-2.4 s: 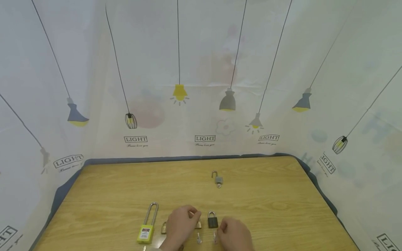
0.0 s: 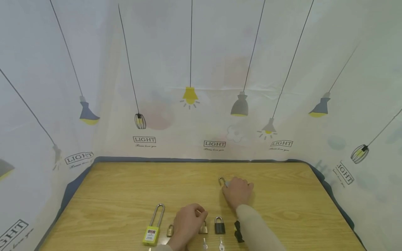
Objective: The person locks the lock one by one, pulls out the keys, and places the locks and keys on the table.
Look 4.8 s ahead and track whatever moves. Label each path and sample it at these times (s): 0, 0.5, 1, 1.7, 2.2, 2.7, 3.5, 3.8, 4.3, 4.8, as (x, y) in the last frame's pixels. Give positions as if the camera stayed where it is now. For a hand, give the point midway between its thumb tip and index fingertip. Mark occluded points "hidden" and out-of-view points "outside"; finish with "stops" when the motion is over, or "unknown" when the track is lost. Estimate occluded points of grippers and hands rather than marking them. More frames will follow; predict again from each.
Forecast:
silver padlock: (226, 184) (223, 188) (220, 198) (219, 205) (221, 207) (221, 208) (220, 209) (220, 210) (222, 208) (224, 206)
left hand: (207, 208) (207, 202) (211, 188) (215, 191) (217, 193) (218, 195) (219, 198) (218, 196) (218, 211) (223, 215)
right hand: (228, 184) (223, 187) (220, 198) (221, 203) (220, 206) (218, 206) (218, 207) (218, 207) (220, 203) (221, 203)

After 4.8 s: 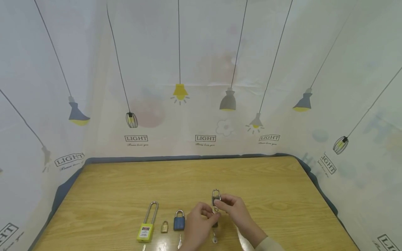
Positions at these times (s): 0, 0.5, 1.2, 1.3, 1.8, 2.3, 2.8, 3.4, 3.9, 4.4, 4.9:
silver padlock: (216, 199) (216, 199) (216, 199) (215, 199) (215, 200) (215, 200) (216, 200) (216, 195) (218, 197) (223, 202) (227, 213)
small silver key: (216, 209) (216, 209) (216, 210) (216, 210) (215, 210) (216, 211) (216, 211) (217, 211) (218, 215) (221, 227) (225, 232)
left hand: (216, 208) (218, 206) (217, 206) (217, 205) (217, 205) (217, 205) (218, 207) (219, 212) (219, 217) (223, 226) (226, 232)
right hand: (214, 197) (214, 196) (214, 195) (214, 195) (214, 196) (214, 197) (214, 196) (214, 192) (216, 192) (221, 197) (228, 211)

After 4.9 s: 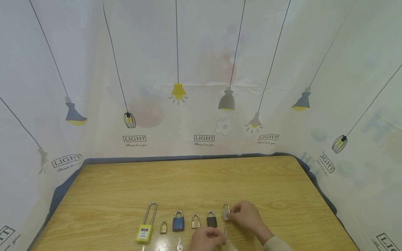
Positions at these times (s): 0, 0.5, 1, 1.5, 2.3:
right hand: (227, 211) (228, 212) (229, 212) (233, 204) unknown

